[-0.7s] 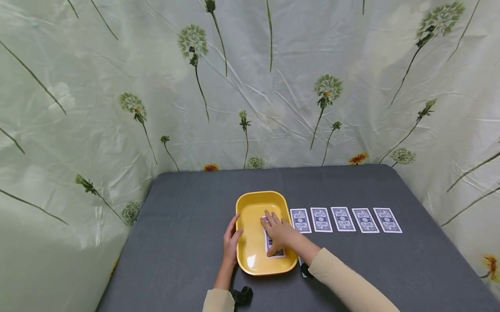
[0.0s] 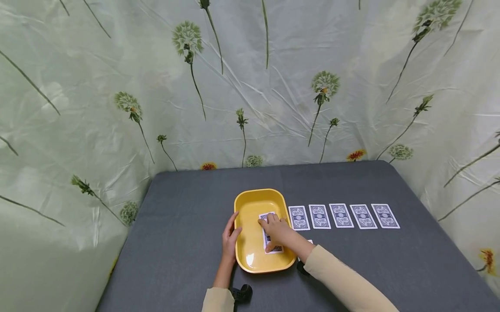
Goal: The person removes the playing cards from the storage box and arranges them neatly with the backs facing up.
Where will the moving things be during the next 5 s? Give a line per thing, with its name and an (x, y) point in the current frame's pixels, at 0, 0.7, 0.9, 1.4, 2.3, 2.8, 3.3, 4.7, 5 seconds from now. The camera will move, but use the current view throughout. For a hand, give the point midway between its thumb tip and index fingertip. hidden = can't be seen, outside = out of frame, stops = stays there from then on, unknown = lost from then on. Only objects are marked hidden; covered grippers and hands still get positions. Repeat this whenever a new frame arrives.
blue-backed playing card: (273, 240) (272, 239) (272, 237) (271, 238) (270, 241) (289, 227) (325, 251) (329, 249) (329, 249)
right hand: (260, 239) (260, 238) (259, 237) (259, 236) (258, 246) (279, 228) (319, 252) (263, 236) (263, 238)

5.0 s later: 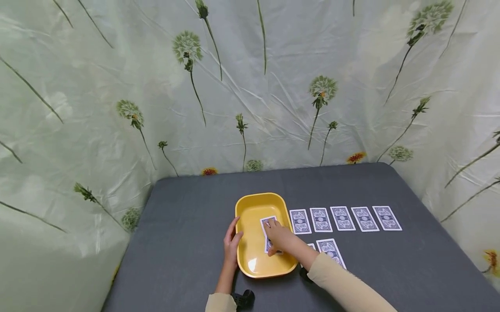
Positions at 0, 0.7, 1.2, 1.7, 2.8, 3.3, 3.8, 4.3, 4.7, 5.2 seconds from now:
blue-backed playing card: (273, 241) (273, 241) (270, 242) (268, 237) (352, 255) (356, 252) stops
blue-backed playing card: (271, 230) (271, 230) (271, 230) (271, 230) (271, 230) (271, 230) (271, 230) (274, 235) (273, 239) (271, 243)
right hand: (264, 242) (262, 242) (261, 247) (260, 237) (347, 258) (299, 223) (269, 232) (269, 241) (268, 242) (265, 250)

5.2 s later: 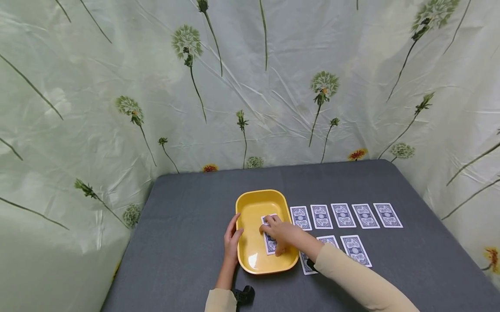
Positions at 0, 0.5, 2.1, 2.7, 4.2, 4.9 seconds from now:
blue-backed playing card: (271, 241) (278, 233) (379, 247) stops
blue-backed playing card: (267, 221) (267, 221) (267, 221) (267, 221) (271, 235) (272, 230)
right hand: (266, 247) (271, 234) (358, 242) (282, 219) (264, 236) (265, 230)

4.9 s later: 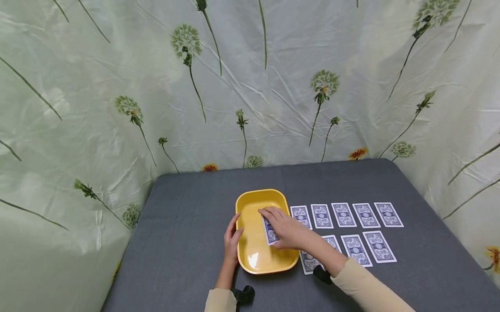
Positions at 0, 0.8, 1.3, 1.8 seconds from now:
blue-backed playing card: (271, 231) (387, 234) (400, 249) (403, 250)
right hand: (265, 230) (385, 234) (404, 248) unknown

